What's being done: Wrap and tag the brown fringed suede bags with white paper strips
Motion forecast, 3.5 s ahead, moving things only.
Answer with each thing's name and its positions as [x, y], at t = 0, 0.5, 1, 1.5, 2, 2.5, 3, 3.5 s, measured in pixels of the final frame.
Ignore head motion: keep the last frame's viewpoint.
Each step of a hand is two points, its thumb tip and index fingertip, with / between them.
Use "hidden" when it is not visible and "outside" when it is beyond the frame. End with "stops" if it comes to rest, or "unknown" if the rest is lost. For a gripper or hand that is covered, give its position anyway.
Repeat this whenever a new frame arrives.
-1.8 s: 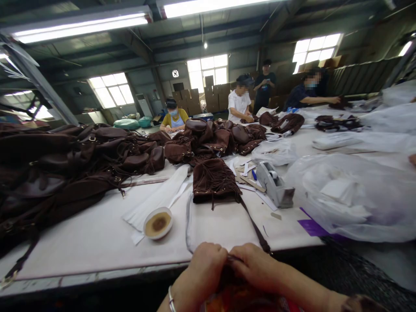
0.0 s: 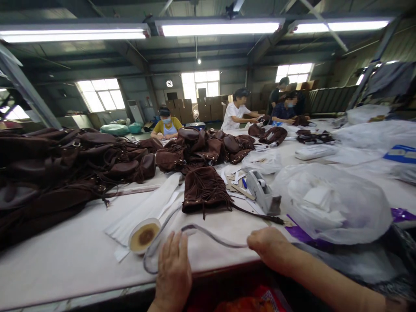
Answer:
bag strap wrapped in white paper: [202, 230] [201, 253] [179, 248] [179, 235] [179, 234] [175, 241] [174, 243] [174, 244]
left hand: [184, 255]/[190, 236] [187, 256]/[196, 255] [224, 252]/[228, 246] [219, 252]/[225, 253] [224, 244]/[227, 250] [224, 256]/[226, 261] [234, 255]/[237, 245] [220, 249]/[223, 250]
right hand: [256, 249]/[255, 254] [256, 239]/[255, 242] [238, 248]/[238, 246] [237, 247]/[239, 245] [240, 233]/[242, 238] [248, 222]/[248, 231] [243, 227]/[244, 233] [239, 241]/[238, 245]

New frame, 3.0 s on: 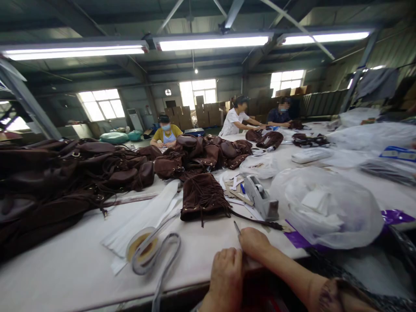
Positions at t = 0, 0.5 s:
left hand: [233, 264]/[236, 253] [219, 258]/[222, 259]
right hand: [241, 235]/[243, 240] [238, 249]/[237, 253]

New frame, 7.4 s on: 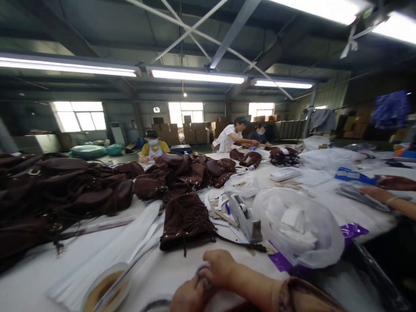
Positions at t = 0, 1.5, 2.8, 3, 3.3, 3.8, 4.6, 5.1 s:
bag strap wrapped in white paper: [203, 275] [205, 289] [197, 298] [188, 288] [185, 291] [179, 285] hidden hidden
left hand: [200, 291]/[204, 287] [202, 306]/[207, 300] outside/[191, 308] [186, 307]/[185, 306] [184, 310]/[184, 308] [179, 305]/[180, 299] unknown
right hand: [203, 274]/[207, 267] [209, 284]/[210, 281] [198, 287]/[197, 286] [187, 286]/[188, 277] [187, 282]/[189, 280] [179, 280]/[184, 273] [234, 236]/[232, 235] [232, 234]/[232, 234]

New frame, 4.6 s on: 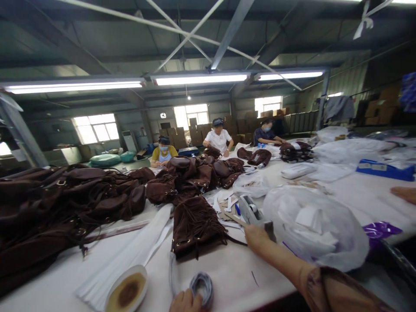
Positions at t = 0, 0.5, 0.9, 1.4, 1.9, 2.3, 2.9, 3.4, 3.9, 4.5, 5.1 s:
bag strap wrapped in white paper: hidden hidden hidden [177, 267] [174, 266] [175, 266] [189, 268] [198, 272] [192, 278] [197, 311] [203, 309]
small white and brown paper strip: [235, 218] [236, 218] [236, 214] [196, 271] [193, 271] [191, 273] [197, 289] [206, 295] [199, 290] [201, 293] [204, 303]
right hand: [245, 238]/[244, 237] [244, 236]/[244, 236] [241, 219]/[239, 223] [204, 271]/[210, 284] [199, 273]/[206, 287] [195, 275]/[201, 287] [195, 281]/[188, 273] [194, 280]/[195, 281] [209, 310]/[197, 304] [206, 305]/[204, 299] [210, 311]/outside

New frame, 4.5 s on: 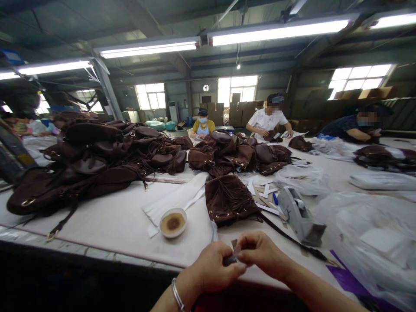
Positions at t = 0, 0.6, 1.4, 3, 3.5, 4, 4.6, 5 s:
bag strap wrapped in white paper: [230, 258] [236, 259] [235, 264] hidden hidden [238, 234] [236, 233] [235, 232]
small white and brown paper strip: [235, 248] [237, 256] [238, 258] hidden hidden [240, 243] stops
piece of clear tape: hidden hidden hidden hidden [321, 231] [243, 242] stops
left hand: [244, 267]/[233, 274] [245, 268]/[229, 274] [243, 273]/[240, 278] unknown
right hand: [240, 258]/[238, 253] [242, 264]/[247, 269] [241, 271]/[244, 268] [315, 214]/[317, 220] [319, 237]/[321, 243] [243, 243]/[248, 257] [240, 242]/[253, 254] [242, 244]/[247, 254]

